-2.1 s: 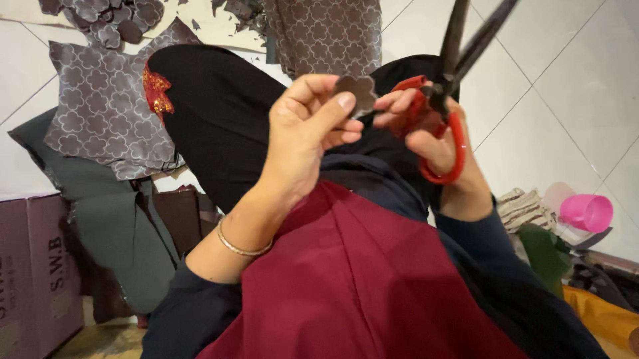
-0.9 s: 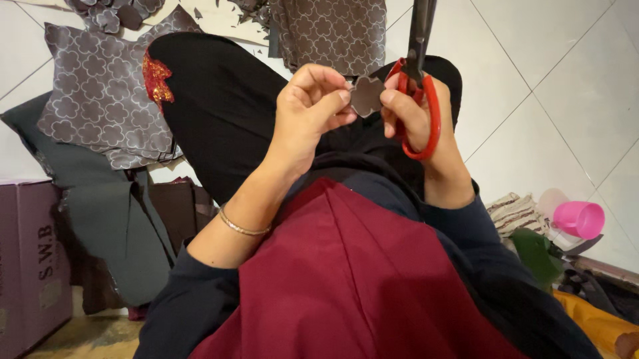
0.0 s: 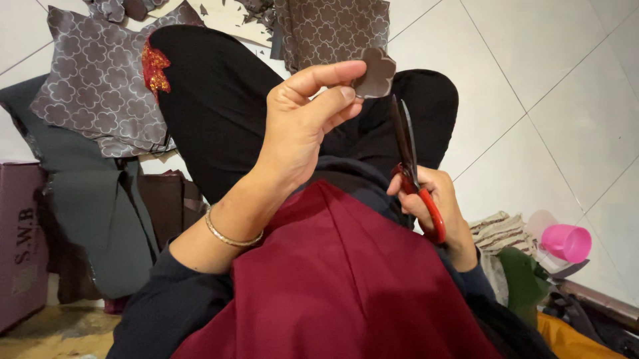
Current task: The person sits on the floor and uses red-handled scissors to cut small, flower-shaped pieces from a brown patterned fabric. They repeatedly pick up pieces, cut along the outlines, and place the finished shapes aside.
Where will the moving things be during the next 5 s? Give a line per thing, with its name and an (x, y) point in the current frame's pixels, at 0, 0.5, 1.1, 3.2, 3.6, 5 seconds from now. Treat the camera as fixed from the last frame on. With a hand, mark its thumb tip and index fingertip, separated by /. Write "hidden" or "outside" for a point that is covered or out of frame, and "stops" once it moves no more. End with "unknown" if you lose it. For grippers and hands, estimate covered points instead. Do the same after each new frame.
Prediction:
red-handled scissors: (409, 177) (415, 178) (420, 179) (426, 156) (411, 154) (398, 152)
small brown flower-shaped cutout: (373, 74) (419, 81) (436, 87) hidden hidden hidden
left hand: (349, 90)/(357, 67) (392, 105)/(404, 78) (404, 112)/(423, 89) unknown
right hand: (402, 197)/(395, 193) (409, 204)/(402, 192) (415, 205)/(406, 192) (414, 165)/(415, 174) (401, 164)/(408, 176) (385, 161)/(409, 175)

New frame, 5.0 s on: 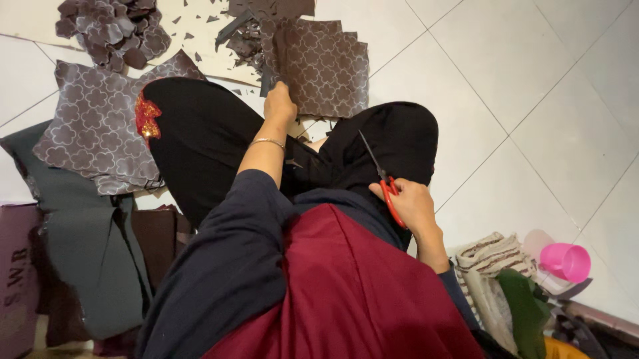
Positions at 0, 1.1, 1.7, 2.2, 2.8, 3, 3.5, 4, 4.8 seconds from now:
red-handled scissors: (383, 179) (377, 146) (415, 163) (369, 160) (367, 156) (365, 156) (368, 153) (421, 118) (403, 124)
brown flower-patterned fabric sheet: (321, 70) (296, 74) (296, 74) (296, 74) (316, 71) (319, 69) (324, 75) (312, 78) (222, 97)
left hand: (292, 101)/(286, 86) (393, 155)/(387, 149) (374, 205)/(380, 161) (289, 248)/(327, 232) (280, 77)/(262, 59) (278, 66)/(277, 54) (277, 60)/(280, 52) (218, 142)/(223, 89) (302, 160)/(303, 129)
right hand: (371, 188)/(396, 201) (354, 164)/(362, 143) (419, 182)/(369, 189) (381, 154)/(350, 167) (355, 151)/(337, 166) (353, 154)/(338, 167) (358, 146)/(331, 156) (376, 128)/(370, 115) (355, 138)/(358, 125)

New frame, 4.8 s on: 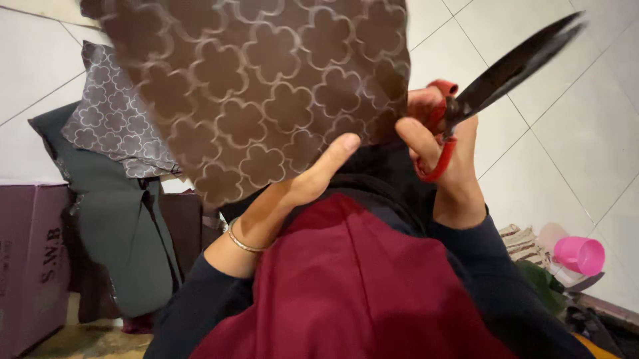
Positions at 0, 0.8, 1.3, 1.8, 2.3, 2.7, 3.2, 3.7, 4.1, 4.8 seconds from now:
red-handled scissors: (451, 110) (381, 185) (379, 189) (380, 188) (384, 189) stops
brown flower-patterned fabric sheet: (270, 80) (231, 110) (234, 117) (246, 118) (248, 119) (251, 123) stops
left hand: (349, 145)/(349, 114) (341, 129)/(352, 135) (343, 132)/(353, 137) (355, 139)/(361, 151) (357, 143)/(362, 147) (359, 146)/(364, 159) (360, 148)/(369, 158) (359, 148)/(366, 149) (362, 149)/(371, 156) (362, 149)/(371, 157)
right hand: (401, 124)/(402, 111) (368, 206)/(356, 194) (373, 212)/(355, 205) (375, 213)/(366, 211) (369, 210)/(354, 199) (369, 213)/(365, 194) (367, 213)/(371, 187) (379, 216)/(378, 202) (381, 218)/(377, 207) (383, 219)/(389, 214)

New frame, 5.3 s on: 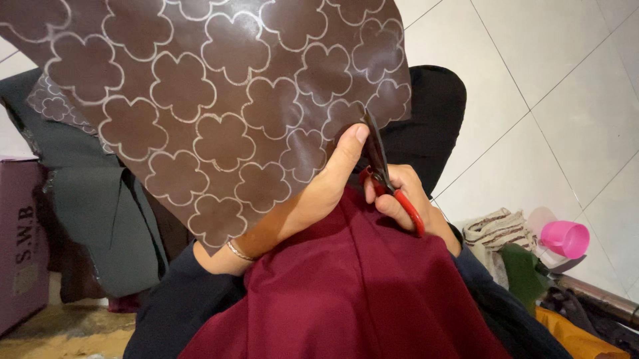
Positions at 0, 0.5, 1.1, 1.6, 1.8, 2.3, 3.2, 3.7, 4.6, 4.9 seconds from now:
red-handled scissors: (380, 177) (382, 176) (382, 175) (382, 174) (381, 173) (383, 171) (385, 171) (380, 175) (444, 114) (409, 148)
brown flower-patterned fabric sheet: (238, 98) (240, 97) (242, 96) (242, 97) (242, 100) (253, 97) (259, 94) (250, 82) (337, 62) (272, 55)
left hand: (357, 127)/(370, 151) (360, 126)/(372, 148) (365, 124)/(373, 154) (365, 124)/(372, 146) (367, 123)/(374, 155) (372, 124)/(378, 157) (373, 132)/(379, 161) (357, 126)/(372, 136) (367, 142)/(361, 102) (343, 120)/(336, 97)
right hand: (383, 206)/(373, 199) (382, 202)/(386, 203) (388, 202)/(381, 205) (382, 197)/(383, 202) (385, 199)/(378, 199) (382, 194)/(379, 199) (381, 192)/(380, 201) (395, 208)/(372, 195) (395, 134)/(400, 118) (390, 175)/(390, 136)

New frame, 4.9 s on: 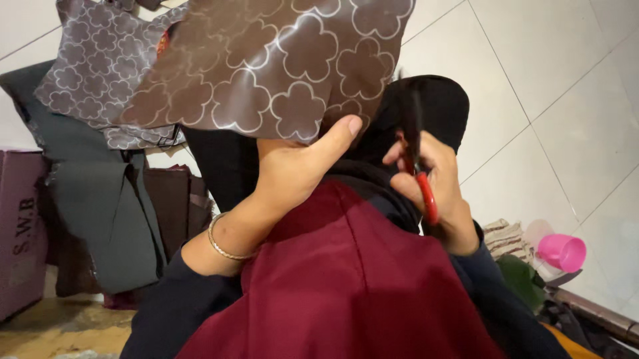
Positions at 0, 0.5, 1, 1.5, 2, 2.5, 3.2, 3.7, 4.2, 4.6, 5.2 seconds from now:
red-handled scissors: (413, 155) (401, 170) (401, 173) (396, 178) (398, 177) (399, 177) (413, 177) (423, 176) (429, 174) stops
brown flower-patterned fabric sheet: (285, 58) (290, 60) (288, 59) (293, 60) (299, 61) (308, 60) (325, 58) (353, 61) (369, 65) (373, 66) (378, 64)
left hand: (351, 124)/(345, 101) (352, 126)/(347, 105) (352, 129)/(345, 108) (355, 129)/(350, 109) (360, 133)/(354, 114) (360, 128)/(355, 112) (370, 134)/(363, 112) (375, 143)/(360, 77) (377, 148)/(367, 78) (370, 152)/(365, 85) (369, 146)/(368, 105)
right hand: (394, 181)/(394, 143) (382, 198)/(395, 182) (386, 205)/(403, 190) (383, 206)/(395, 190) (385, 204)/(405, 192) (386, 202)/(400, 191) (397, 204)/(414, 190) (409, 207)/(426, 191) (424, 209)/(440, 192) (426, 207)/(444, 193) (419, 207)/(445, 192)

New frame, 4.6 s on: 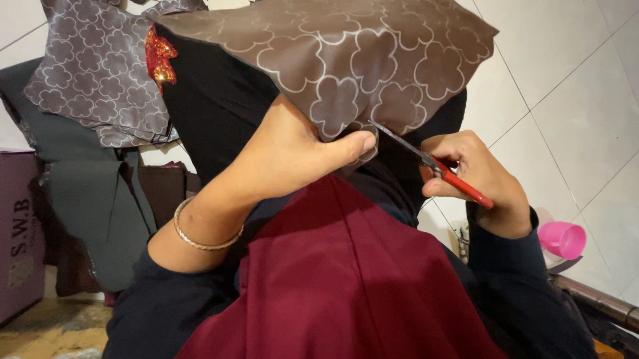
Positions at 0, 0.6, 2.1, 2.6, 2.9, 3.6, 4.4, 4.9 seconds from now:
red-handled scissors: (430, 163) (426, 164) (417, 178) (410, 178) (407, 176) (404, 170) (404, 166) (401, 164)
brown flower-patterned fabric sheet: (364, 54) (370, 52) (396, 69) (392, 70) (389, 70) (390, 62) (384, 61) (385, 61)
left hand: (364, 143)/(357, 74) (363, 137)/(361, 95) (354, 148)/(343, 115) (354, 147)/(364, 117) (351, 146)/(340, 128) (346, 139)/(328, 125) (342, 134)/(336, 104) (338, 130)/(331, 119)
right hand: (423, 198)/(441, 184) (416, 198)/(443, 183) (426, 206)/(428, 203) (418, 205)/(422, 204) (409, 202)/(415, 205) (407, 197)/(412, 196) (412, 190)/(415, 193) (417, 183)/(409, 188)

